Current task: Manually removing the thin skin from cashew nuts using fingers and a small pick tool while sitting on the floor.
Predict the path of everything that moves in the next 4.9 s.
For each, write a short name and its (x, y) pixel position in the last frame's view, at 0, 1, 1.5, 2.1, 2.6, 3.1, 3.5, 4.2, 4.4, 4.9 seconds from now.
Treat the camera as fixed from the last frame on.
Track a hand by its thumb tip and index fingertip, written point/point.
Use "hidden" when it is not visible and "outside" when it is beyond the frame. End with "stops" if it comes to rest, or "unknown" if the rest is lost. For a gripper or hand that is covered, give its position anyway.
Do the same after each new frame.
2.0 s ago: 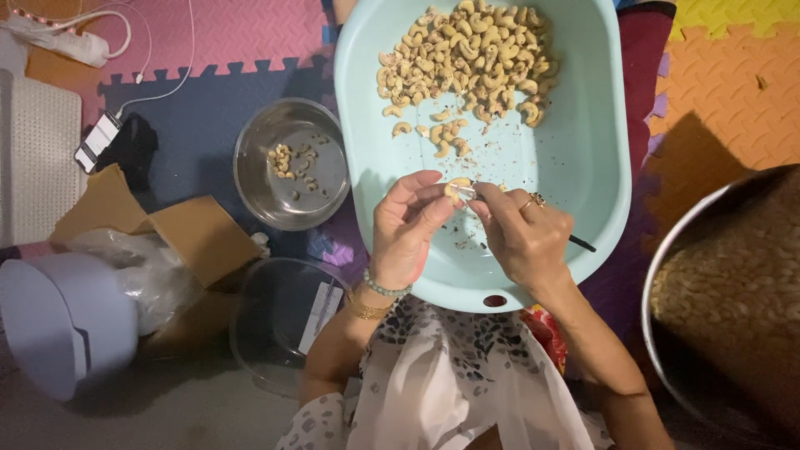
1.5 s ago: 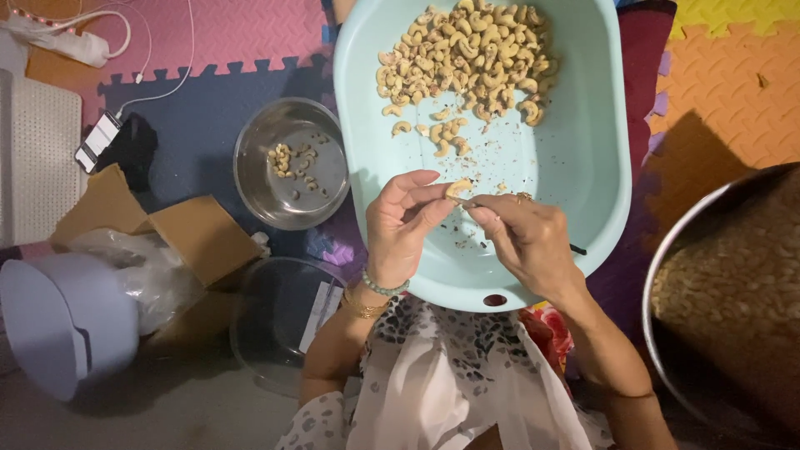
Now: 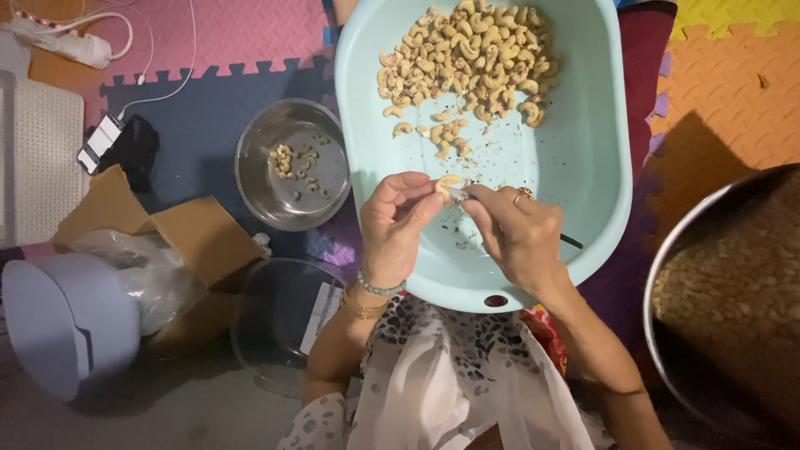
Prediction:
small black-handled pick tool: (515, 217) (515, 215) (515, 215) (528, 201) (514, 204) (522, 221) (524, 222) (524, 216) (526, 214) (529, 211)
left hand: (439, 200)/(426, 179) (443, 202)/(433, 175) (441, 202)/(429, 174) (443, 204)/(429, 178) (439, 202)/(444, 180) (434, 200)/(439, 181) (439, 203)/(442, 182) (437, 203)/(441, 180) (438, 202)/(440, 180) (436, 196)/(437, 174)
right hand: (469, 199)/(468, 196) (468, 203)/(467, 196) (468, 201)/(463, 199) (489, 178)/(487, 171) (479, 190)/(468, 176) (479, 213)/(465, 201) (479, 211)/(466, 199) (479, 205)/(473, 194) (484, 199)/(477, 189) (487, 194)/(482, 181)

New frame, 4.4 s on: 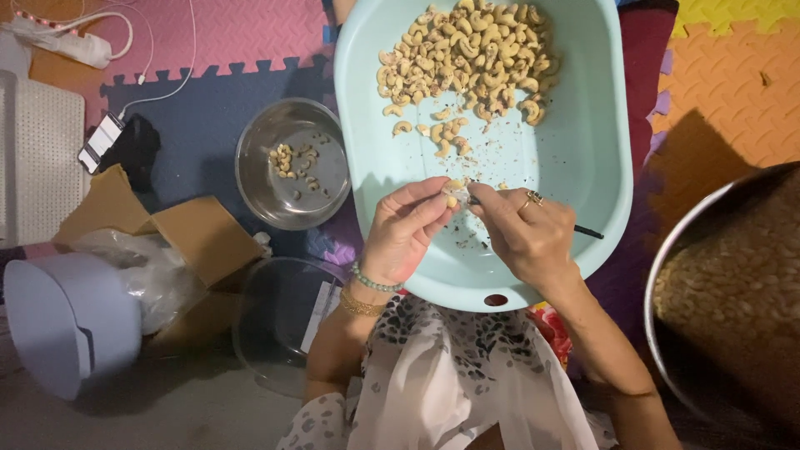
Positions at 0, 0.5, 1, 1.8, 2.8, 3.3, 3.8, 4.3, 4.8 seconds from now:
small black-handled pick tool: (526, 214) (529, 211) (522, 216) (516, 215) (512, 202) (522, 219) (525, 216) (534, 212) (523, 217)
left hand: (438, 202)/(440, 180) (436, 196)/(436, 174) (449, 199)/(441, 184) (446, 197)/(437, 182) (455, 207)/(450, 186) (447, 202)/(444, 187) stops
right hand: (484, 199)/(477, 189) (487, 194)/(482, 181) (479, 196)/(472, 187) (471, 200)/(466, 192) (469, 194)/(471, 183) (478, 206)/(469, 199) (478, 206)/(471, 196) (494, 189)/(483, 175) (477, 199)/(471, 193)

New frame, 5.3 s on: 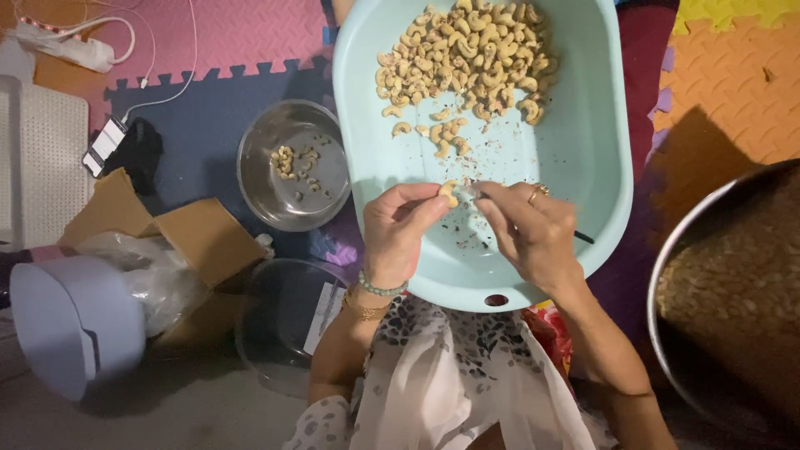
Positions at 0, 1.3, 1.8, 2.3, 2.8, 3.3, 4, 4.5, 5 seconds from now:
pale cashew nut: (448, 191) (446, 189) (463, 197) (469, 190) (462, 186) (452, 177) (456, 177) (457, 180) (460, 185)
left hand: (448, 202)/(438, 186) (439, 198)/(439, 176) (453, 201)/(460, 185) (462, 201)/(467, 183) (460, 198)/(462, 176) (447, 195)/(445, 168) (450, 197)/(449, 170) (450, 198)/(447, 172) (460, 203)/(452, 176)
right hand: (484, 197)/(476, 192) (484, 197)/(474, 191) (471, 204)/(476, 190) (484, 183)/(487, 178) (485, 191)/(486, 185) (485, 202)/(476, 184) (479, 203)/(468, 193) (482, 196)/(475, 186) (474, 190)/(475, 174)

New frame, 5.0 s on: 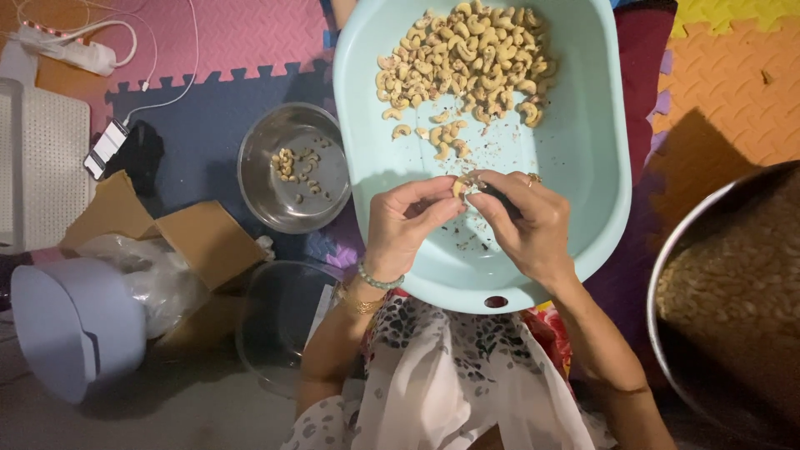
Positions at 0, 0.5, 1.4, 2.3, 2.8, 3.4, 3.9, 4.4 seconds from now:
pale cashew nut: (459, 188) (455, 181) (450, 176) (453, 188) (448, 179) (446, 179) (439, 181) (442, 186)
left hand: (458, 206)/(451, 179) (449, 201)/(444, 177) (447, 199)/(437, 173) (455, 203)/(449, 181) (447, 200)/(440, 180) (446, 200)/(435, 178) (439, 199)/(427, 178) (442, 201)/(433, 183)
right hand: (472, 193)/(473, 177) (483, 193)/(474, 177) (473, 202)/(468, 193) (477, 192)/(466, 178) (472, 203)/(464, 191) (472, 200)/(465, 191) (470, 195)/(461, 189) (472, 185)/(461, 173)

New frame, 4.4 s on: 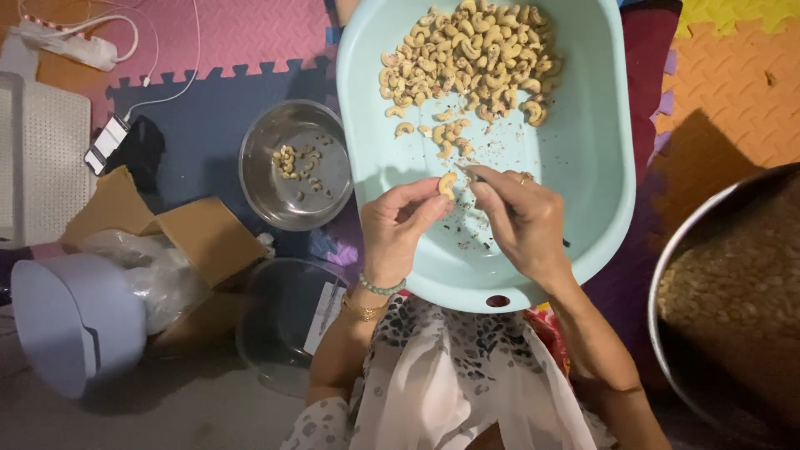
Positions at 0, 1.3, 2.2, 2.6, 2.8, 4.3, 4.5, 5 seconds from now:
pale cashew nut: (446, 185) (454, 189) (432, 168) (447, 156) (460, 167) (459, 177) (459, 174) (457, 183)
left hand: (447, 200)/(438, 182) (450, 207)/(442, 191) (430, 180)/(426, 163) (442, 171)/(440, 153) (450, 182)/(452, 163) (453, 193)/(453, 173) stops
right hand: (478, 184)/(466, 172) (484, 190)/(475, 179) (495, 193)/(484, 180) (484, 195)/(475, 182) (487, 196)/(476, 185) (478, 197)/(469, 188) (480, 194)/(471, 185) (490, 189)/(480, 183)

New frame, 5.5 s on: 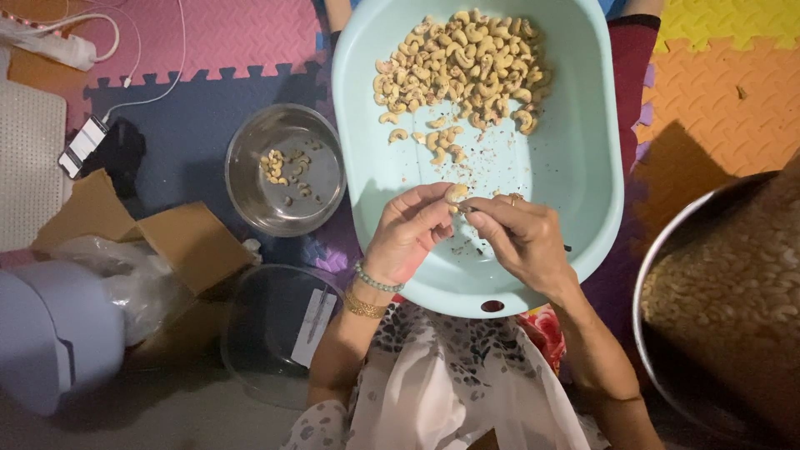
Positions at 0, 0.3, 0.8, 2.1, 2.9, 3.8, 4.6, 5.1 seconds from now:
small black-handled pick tool: (514, 228) (515, 225) (520, 221) (516, 228) (522, 222) (565, 214) (539, 218) (520, 209)
cashew nut with skin patches: (398, 134) (398, 134) (398, 134) (398, 134) (398, 134) (398, 134) (440, 173) (471, 202)
left hand: (443, 205)/(449, 187) (442, 205)/(448, 187) (447, 202)/(445, 185) (446, 201)/(456, 184) (441, 204)/(447, 188) (303, 169)/(274, 144) (418, 146)/(429, 133) (457, 208)/(473, 192)
right hand: (476, 215)/(463, 207) (472, 212)/(461, 202) (486, 201)/(477, 190) (483, 215)/(472, 209) (480, 203)/(474, 189) (587, 187)/(564, 175) (548, 183)/(528, 177) (479, 198)/(482, 183)

